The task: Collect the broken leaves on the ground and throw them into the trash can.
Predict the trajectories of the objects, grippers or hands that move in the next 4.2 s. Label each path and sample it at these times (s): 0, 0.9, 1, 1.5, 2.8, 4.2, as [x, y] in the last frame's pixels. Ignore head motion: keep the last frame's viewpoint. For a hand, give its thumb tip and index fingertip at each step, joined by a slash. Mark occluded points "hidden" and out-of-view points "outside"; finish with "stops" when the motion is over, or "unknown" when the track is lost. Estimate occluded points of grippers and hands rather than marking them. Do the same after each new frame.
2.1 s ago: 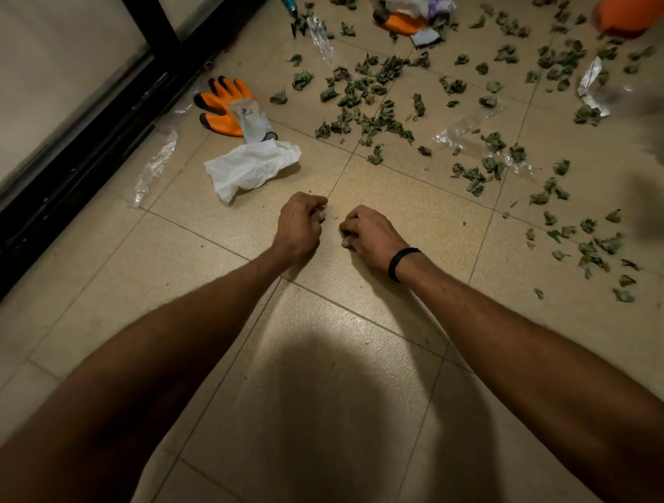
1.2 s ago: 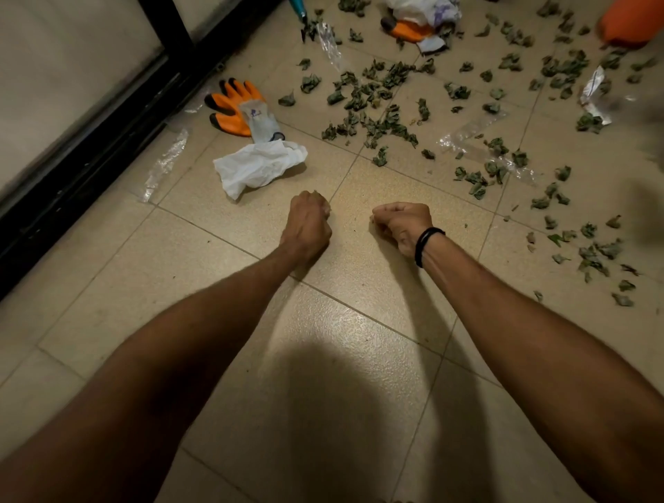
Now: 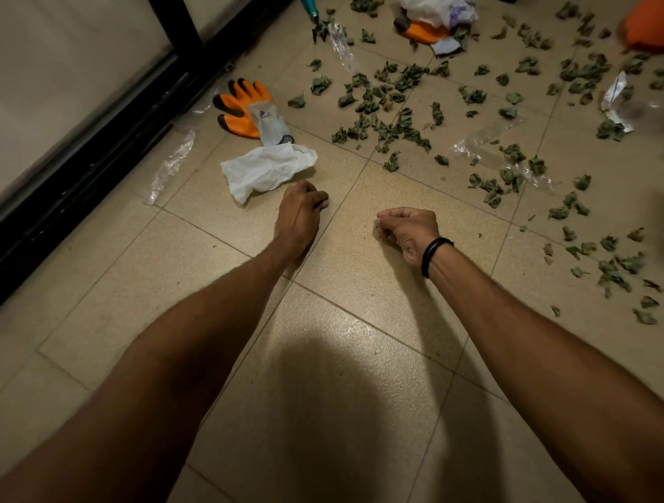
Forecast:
left hand: [324, 201]/[325, 201] [199, 239]/[199, 242] [144, 260]/[143, 263] unknown
right hand: [378, 226]/[380, 219] [241, 231]/[239, 222] [187, 235]/[185, 226] outside [96, 294]/[110, 304] [296, 244]/[289, 230]

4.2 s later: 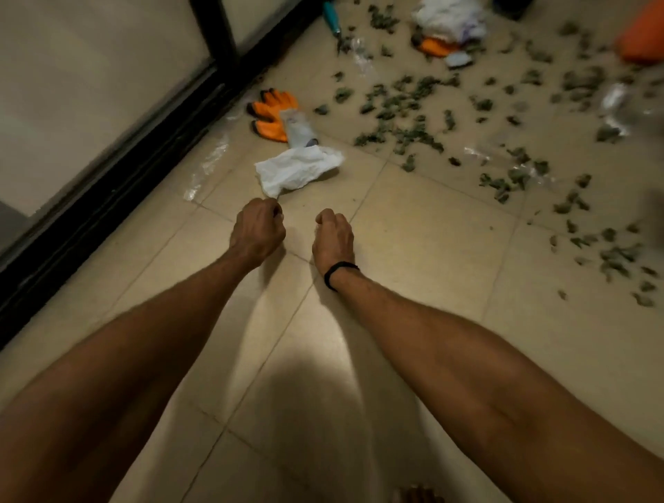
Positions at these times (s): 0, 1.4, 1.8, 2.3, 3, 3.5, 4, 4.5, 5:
handful of dried leaf pieces: [643, 299] [643, 299] [645, 300] outside [638, 296] [652, 283] outside [660, 264] [654, 269]
left hand: [276, 214]/[278, 218] [608, 287]/[616, 256] [643, 310]/[657, 279] [627, 288]/[629, 283] [618, 295]/[615, 268] [617, 277]/[621, 271] [618, 228]/[626, 242] [629, 242]/[618, 231] [630, 220]/[625, 220]
right hand: [327, 235]/[321, 223] outside outside outside [641, 303]/[639, 304] [663, 289]/[650, 284] outside outside/[663, 268] [637, 263]/[642, 238]

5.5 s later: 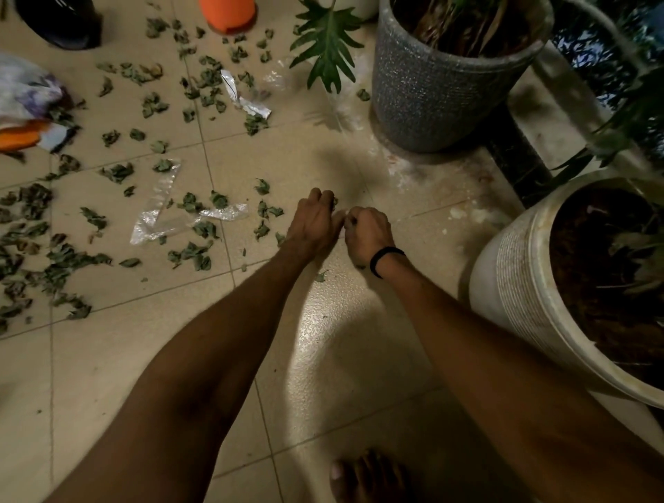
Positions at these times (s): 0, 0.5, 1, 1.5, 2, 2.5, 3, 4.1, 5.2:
handful of dried leaf pieces: [354, 240] [354, 247] [348, 267] [363, 278] [351, 272] [308, 275] [309, 244] [290, 228] [272, 216]
bunch of crumpled green leaves: [332, 229] [332, 229] [325, 228] [322, 228] [302, 233] [267, 229] [258, 251] hidden hidden
left hand: [343, 207]/[332, 204] [305, 198]/[318, 204] [329, 219]/[309, 217] [317, 236]/[315, 221] [295, 214]/[297, 216] [264, 215]/[262, 236] [270, 249]/[270, 256] [256, 261]/[257, 263] [198, 248]/[199, 255]
right hand: [358, 223]/[350, 227] [352, 247]/[359, 249] [361, 266]/[355, 268] [367, 279]/[369, 275] [356, 276]/[350, 277] [305, 285]/[309, 278] [320, 245]/[313, 244] [292, 231]/[289, 226] [278, 233]/[278, 234]

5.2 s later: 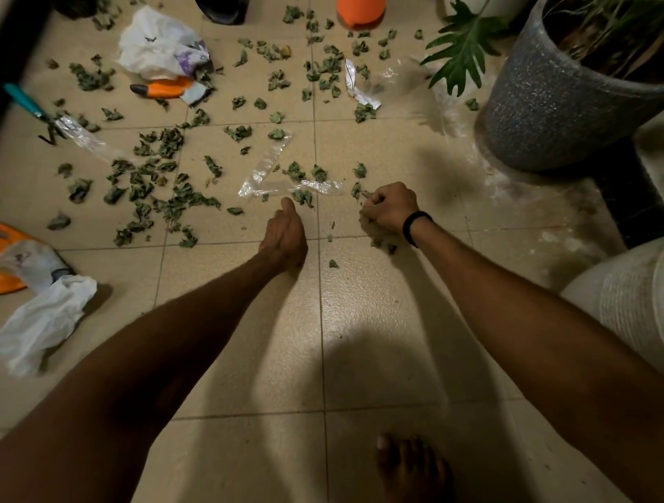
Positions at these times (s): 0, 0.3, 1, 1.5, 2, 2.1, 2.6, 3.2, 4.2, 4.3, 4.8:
handful of dried leaf pieces: [370, 197] [378, 242] [385, 236] [373, 260] [354, 263] [360, 265] [381, 274] [392, 239] hidden hidden [380, 194]
bunch of crumpled green leaves: hidden hidden [333, 248] [339, 265] [337, 250] [336, 247] [334, 232] hidden [351, 234] hidden hidden
left hand: [298, 211]/[296, 218] [303, 225]/[303, 227] [347, 253]/[333, 249] [342, 262]/[337, 264] [302, 220]/[299, 223] [308, 218]/[302, 223] [333, 232]/[327, 233] [341, 227]/[341, 235] [344, 231]/[343, 228] [328, 221]/[332, 214] [365, 199]/[355, 187]
right hand: [371, 214]/[371, 215] [383, 240]/[377, 240] [385, 238]/[383, 235] [380, 259]/[378, 261] [361, 261]/[363, 265] [359, 258]/[358, 261] [374, 275]/[381, 276] [392, 240]/[392, 234] [389, 217]/[383, 217] [385, 205]/[378, 199] [382, 194]/[378, 197]

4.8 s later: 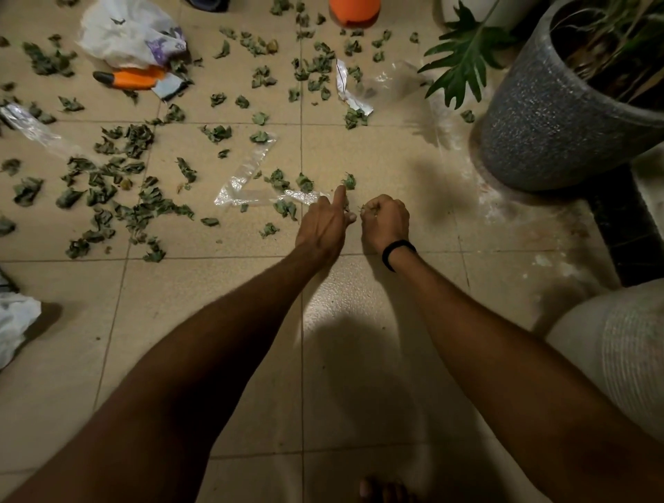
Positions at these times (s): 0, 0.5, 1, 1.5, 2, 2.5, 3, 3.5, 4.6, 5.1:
handful of dried leaf pieces: [369, 209] [345, 202] [323, 194] [105, 230] outside hidden hidden hidden hidden hidden
left hand: [354, 214]/[343, 200] [332, 207]/[330, 211] [290, 204]/[287, 206] [24, 240]/[16, 241] outside unknown
right hand: [372, 209]/[368, 212] [345, 178]/[351, 178] [329, 200]/[326, 195] [121, 233]/[119, 232] outside unknown

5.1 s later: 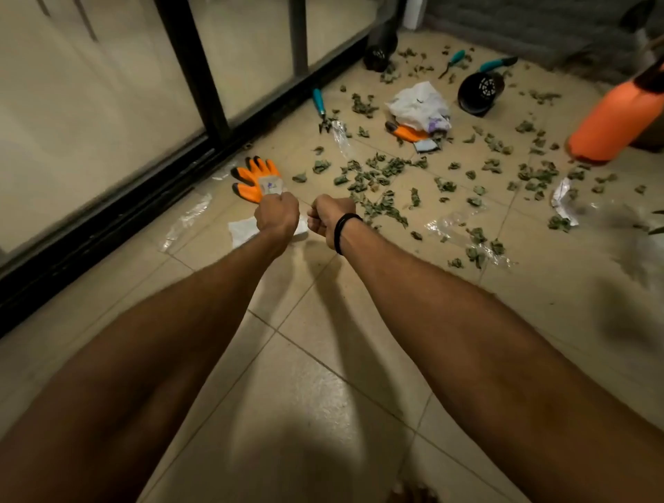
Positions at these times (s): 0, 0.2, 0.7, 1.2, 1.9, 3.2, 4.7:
crumpled green leaf clump: [475, 256] [475, 256] [475, 256] [475, 256] [475, 256] [475, 256] [493, 295]
left hand: [284, 195]/[293, 208] [334, 207]/[328, 216] [386, 242]/[384, 225] [401, 235]/[401, 229] [414, 249]/[416, 248] [448, 261]/[448, 264] [497, 291]/[489, 291]
right hand: [318, 211]/[312, 211] [355, 228]/[350, 230] [435, 260]/[431, 260] [450, 266]/[452, 270] [486, 258]/[485, 255] [496, 295]/[492, 294] [552, 303]/[548, 296]

